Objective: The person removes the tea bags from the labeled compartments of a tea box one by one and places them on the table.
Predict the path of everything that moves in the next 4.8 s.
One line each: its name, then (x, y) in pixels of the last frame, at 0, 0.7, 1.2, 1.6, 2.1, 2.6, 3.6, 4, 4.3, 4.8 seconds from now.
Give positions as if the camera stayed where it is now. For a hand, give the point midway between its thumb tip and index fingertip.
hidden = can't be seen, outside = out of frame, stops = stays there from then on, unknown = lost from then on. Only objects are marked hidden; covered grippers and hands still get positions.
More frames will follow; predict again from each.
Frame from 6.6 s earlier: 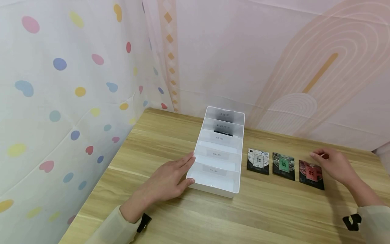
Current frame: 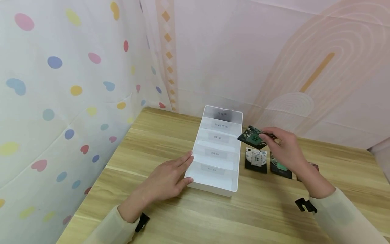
teal and black tea bag: hidden (263, 153) (265, 164) (262, 173) (260, 183) (256, 185) (254, 188) stops

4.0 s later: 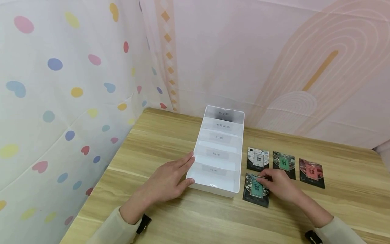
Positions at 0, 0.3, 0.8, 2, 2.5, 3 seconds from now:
right hand: (247, 179) (248, 179) (250, 179) (251, 158) (249, 146) (242, 133)

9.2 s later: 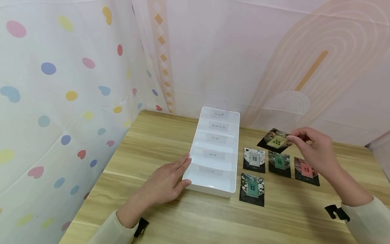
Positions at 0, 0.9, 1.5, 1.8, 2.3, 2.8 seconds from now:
yellow and black tea bag: (275, 141) (287, 170) (285, 186) (284, 190) (284, 195) (284, 196)
right hand: (279, 139) (288, 164) (283, 176) (280, 180) (276, 183) (274, 183)

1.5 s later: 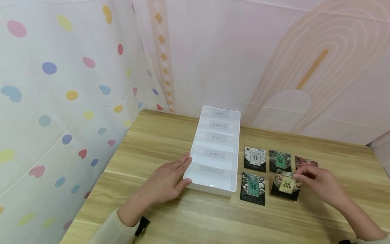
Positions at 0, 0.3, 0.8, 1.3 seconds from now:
yellow and black tea bag: (286, 185) (285, 189) (285, 194) (285, 195)
right hand: (284, 176) (281, 179) (277, 182) (274, 183)

